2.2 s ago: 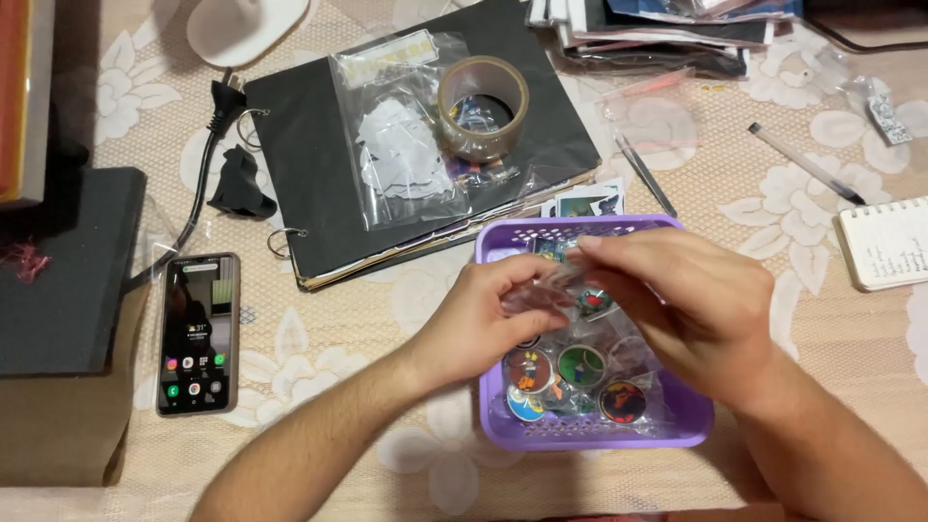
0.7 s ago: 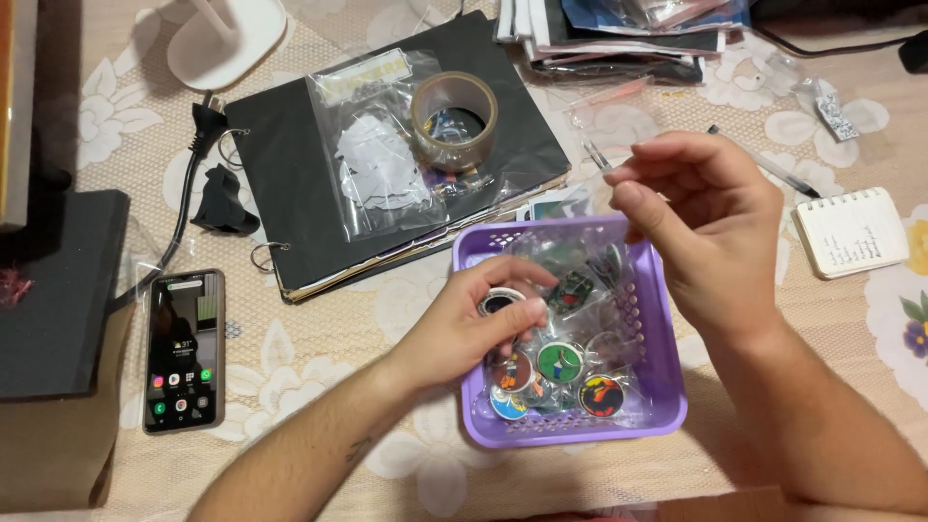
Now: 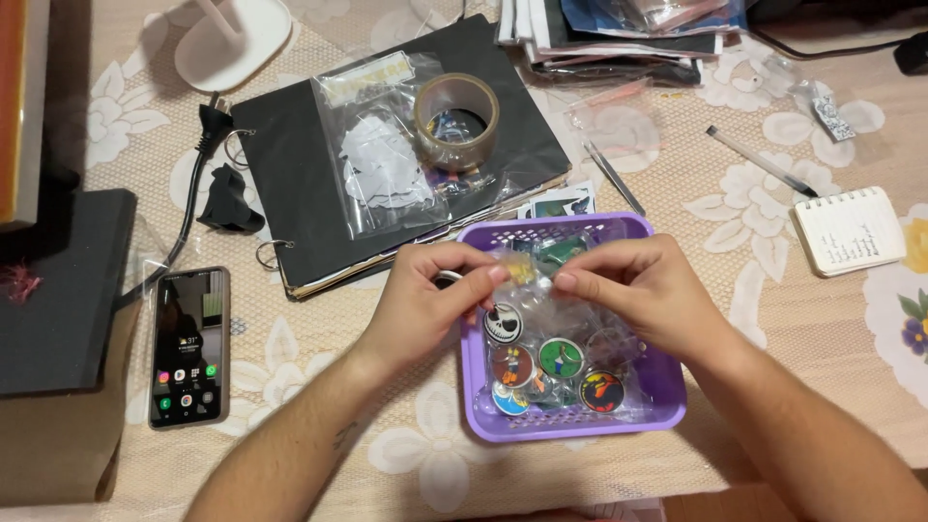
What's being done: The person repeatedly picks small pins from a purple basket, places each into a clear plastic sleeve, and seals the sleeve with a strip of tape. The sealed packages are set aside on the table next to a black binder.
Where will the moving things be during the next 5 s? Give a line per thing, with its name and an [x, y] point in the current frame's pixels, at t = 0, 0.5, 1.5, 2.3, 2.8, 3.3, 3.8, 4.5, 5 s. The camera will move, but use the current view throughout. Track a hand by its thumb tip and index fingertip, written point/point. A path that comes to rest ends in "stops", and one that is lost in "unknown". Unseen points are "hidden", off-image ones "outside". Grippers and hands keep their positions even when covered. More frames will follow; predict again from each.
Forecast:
purple plastic basket: [571, 329] [571, 329] [620, 309] stops
roll of clear packing tape: [457, 120] [457, 120] [457, 120] [457, 120] [457, 120] [457, 120] [457, 120] [507, 93] [714, 46]
small round black-and-white keychain: [447, 280] [443, 268] [445, 308] [427, 284] [416, 283] stops
small clear plastic sleeve: [534, 283] [556, 278] [674, 239] [555, 305] [534, 323] [568, 311] [600, 266] [674, 164] [687, 145]
left hand: [506, 271]/[510, 273] [504, 260]/[500, 249] [446, 310]/[451, 298] [435, 291]/[427, 278] [480, 363]/[496, 306] [550, 304]/[561, 295] [573, 264]/[579, 246] [516, 138]/[503, 138] [680, 103]/[671, 92]
right hand: [557, 278]/[551, 272] [582, 265]/[578, 258] [707, 241]/[709, 234] [580, 318]/[579, 305] [557, 350]/[555, 337] [592, 329]/[580, 321] [630, 290]/[619, 241] [693, 158]/[699, 148] [716, 145]/[708, 134]

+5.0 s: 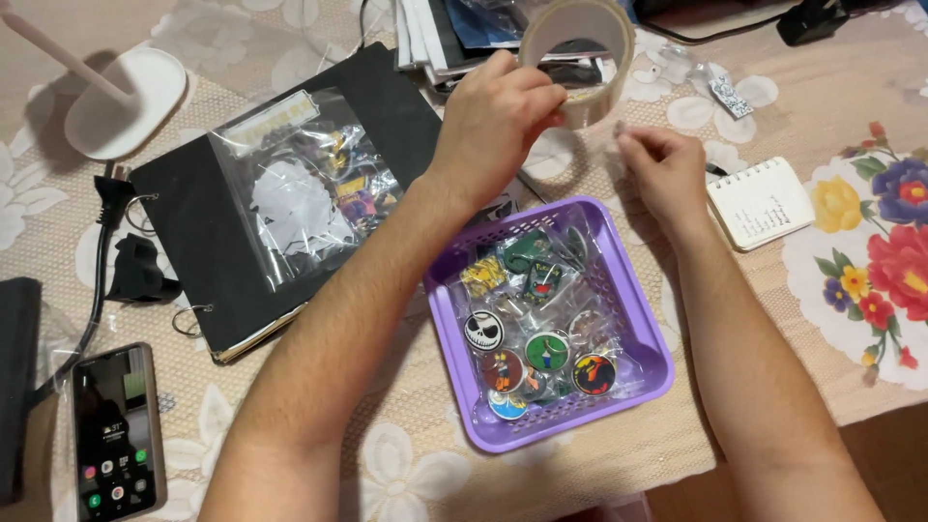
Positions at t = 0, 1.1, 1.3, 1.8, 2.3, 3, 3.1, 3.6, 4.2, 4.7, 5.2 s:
roll of clear packing tape: [576, 58] [548, 132] stops
round skull-face keychain: [484, 329] [484, 329] [484, 329] [483, 278] [468, 288] [429, 240] [424, 239] [488, 211] [626, 126] [597, 208] hidden
small clear plastic sleeve: [487, 322] [487, 322] [483, 317] [487, 263] [484, 264] [455, 219] [453, 218] [497, 162] [356, 255] [476, 192] [611, 170]
left hand: [566, 112]/[555, 102] [455, 297]/[464, 271] [442, 315]/[449, 289] [483, 315]/[457, 275] [470, 296]/[462, 272] [395, 236]/[401, 229] [392, 231]/[398, 224] [479, 132]/[466, 122] [299, 252]/[289, 244] [451, 196]/[446, 179] [514, 100]/[521, 115]
right hand: [619, 142]/[612, 132] [480, 349]/[478, 295] [494, 339]/[469, 291] [494, 289]/[474, 226] [499, 261]/[459, 215] [508, 208]/[523, 213] [502, 210]/[516, 221] [517, 181]/[480, 183] [626, 119]/[602, 105] [537, 233]/[517, 186] [619, 144]/[619, 143]

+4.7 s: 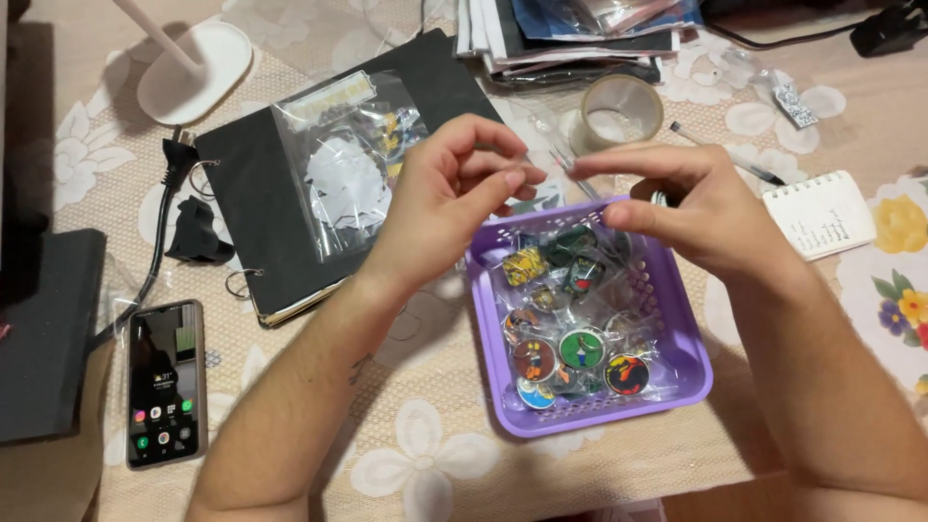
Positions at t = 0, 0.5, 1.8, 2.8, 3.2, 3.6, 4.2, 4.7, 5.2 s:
round skull-face keychain: [660, 199] hidden hidden [395, 321] hidden hidden hidden hidden [396, 323]
yellow character keychain: [523, 264] [523, 264] [523, 264] [523, 264] [523, 264] [512, 272] [548, 240] [521, 214] [494, 188]
small clear plastic sleeve: [539, 174] [671, 166] [648, 167] hidden hidden hidden hidden hidden hidden
small clear plastic sleeve: [523, 267] [523, 267] [523, 267] [523, 267] [523, 267] [512, 275] [556, 239] [550, 209] [509, 198]
left hand: [523, 172]/[519, 155] [585, 85]/[588, 101] [593, 153]/[588, 147] [402, 321]/[394, 315] [417, 312]/[414, 301] [495, 294]/[499, 280] [531, 294]/[527, 219] [522, 224]/[513, 209] [484, 186]/[458, 128]
right hand: [601, 217]/[582, 170] [686, 138]/[685, 137] [674, 159]/[707, 147] [463, 308]/[440, 219] [599, 292]/[580, 285] [525, 283]/[525, 276] [562, 237]/[550, 233] [557, 262]/[569, 147] [562, 214]/[545, 206]

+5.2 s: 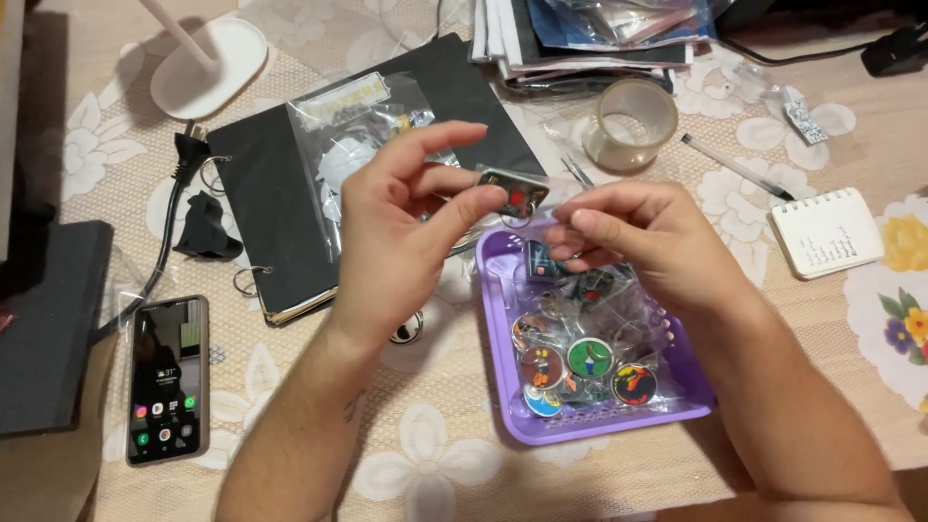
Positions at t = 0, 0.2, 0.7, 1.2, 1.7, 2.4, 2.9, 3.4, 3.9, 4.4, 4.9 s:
roll of clear packing tape: [629, 125] [629, 125] [629, 125] [629, 125] [629, 125] [629, 125] [629, 125] [629, 125] [629, 125] [638, 119] [636, 102]
yellow character keychain: [513, 193] [533, 177] [569, 163] [575, 178] [583, 167] [569, 257] [472, 290] [405, 313] stops
small clear plastic sleeve: [525, 203] [534, 192] [558, 178] [564, 192] [578, 170] [467, 189] [341, 262] [415, 251] [610, 180] [704, 159] [666, 165]
left hand: [504, 191]/[481, 132] [533, 153]/[527, 152] [585, 129]/[573, 145] [584, 133]/[583, 140] [591, 119]/[587, 120] [434, 146]/[428, 150] [277, 241]/[274, 241] [364, 217]/[363, 213] [603, 101]/[601, 96] [617, 152]/[609, 148] [622, 121]/[612, 125]
right hand: [576, 221]/[559, 213] [560, 232]/[550, 223] [561, 231]/[550, 209] [561, 233]/[541, 188] [559, 240]/[538, 190] [542, 275]/[518, 271] [424, 308]/[417, 305] [424, 304]/[420, 236] [621, 167]/[613, 162] [732, 163]/[724, 161] [690, 175]/[685, 183]

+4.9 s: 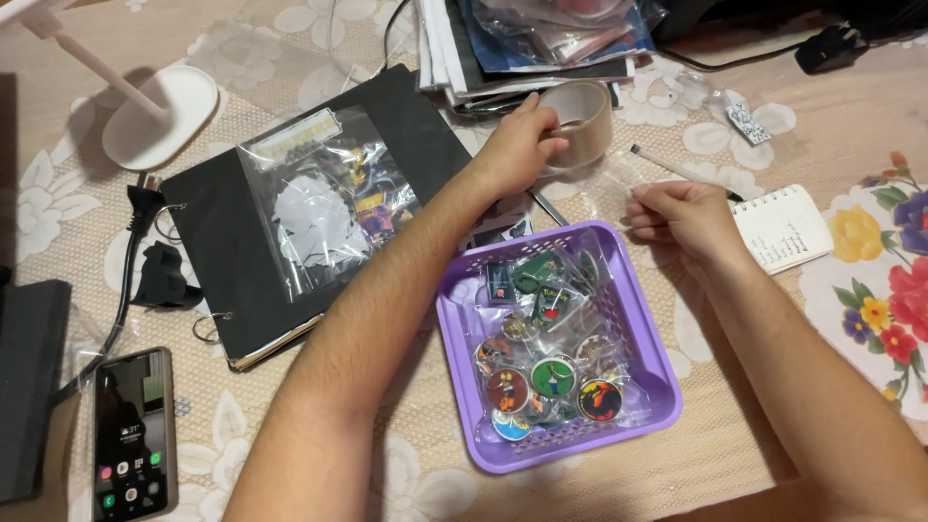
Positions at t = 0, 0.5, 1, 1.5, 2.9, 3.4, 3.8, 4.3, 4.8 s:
roll of clear packing tape: [574, 125] [578, 137] [558, 146] stops
green tag keychain: [538, 273] [538, 273] [538, 273] [507, 282] [440, 233] [443, 248] [464, 272] [428, 337] [370, 332]
small clear plastic sleeve: [612, 181] [592, 179] hidden hidden hidden hidden hidden hidden hidden
small clear plastic sleeve: [538, 274] [538, 274] [538, 274] [506, 278] [458, 233] [466, 234] [474, 242] [343, 192] [362, 195]
left hand: [564, 143]/[555, 148] [559, 168]/[551, 173] [485, 261]/[492, 220] [467, 292]/[471, 240] [423, 220]/[412, 187] [436, 213]/[436, 176] [453, 232]/[459, 210] [273, 169]/[244, 153] [276, 170]/[251, 151]
right hand: [634, 190]/[630, 198] [600, 176]/[616, 167] [533, 301]/[529, 274] [514, 280]/[521, 274] [477, 270]/[476, 255] [480, 280]/[475, 262] [484, 281]/[480, 262] [437, 342]/[439, 325] [374, 333]/[362, 205]

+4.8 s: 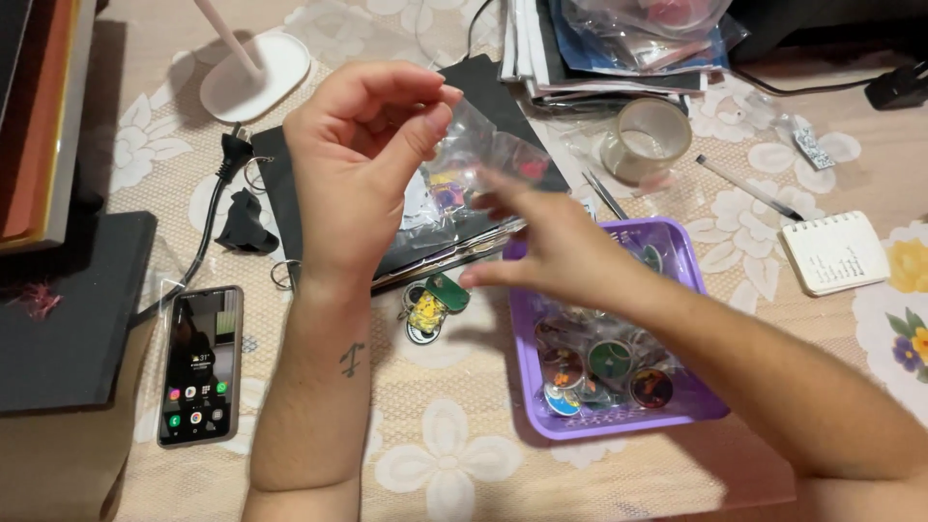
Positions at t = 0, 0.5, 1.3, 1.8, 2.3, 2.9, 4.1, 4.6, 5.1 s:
small clear plastic sleeve: [486, 152] [520, 171] [702, 148] [695, 168] [679, 178] [657, 182] hidden hidden hidden
left hand: [450, 106]/[437, 86] [491, 153]/[504, 126] [571, 155]/[585, 133] [627, 171]/[634, 155] [629, 161]/[623, 155] [628, 152]/[621, 148] [455, 326]/[455, 296] [451, 325]/[453, 300] [461, 329]/[457, 297]
right hand: [467, 286]/[469, 167] [565, 170]/[558, 163] [733, 133]/[732, 139] [731, 161]/[739, 148] [719, 161]/[715, 172] [694, 170]/[688, 167] [589, 243]/[578, 226] [539, 203]/[539, 184] [529, 177]/[535, 174]

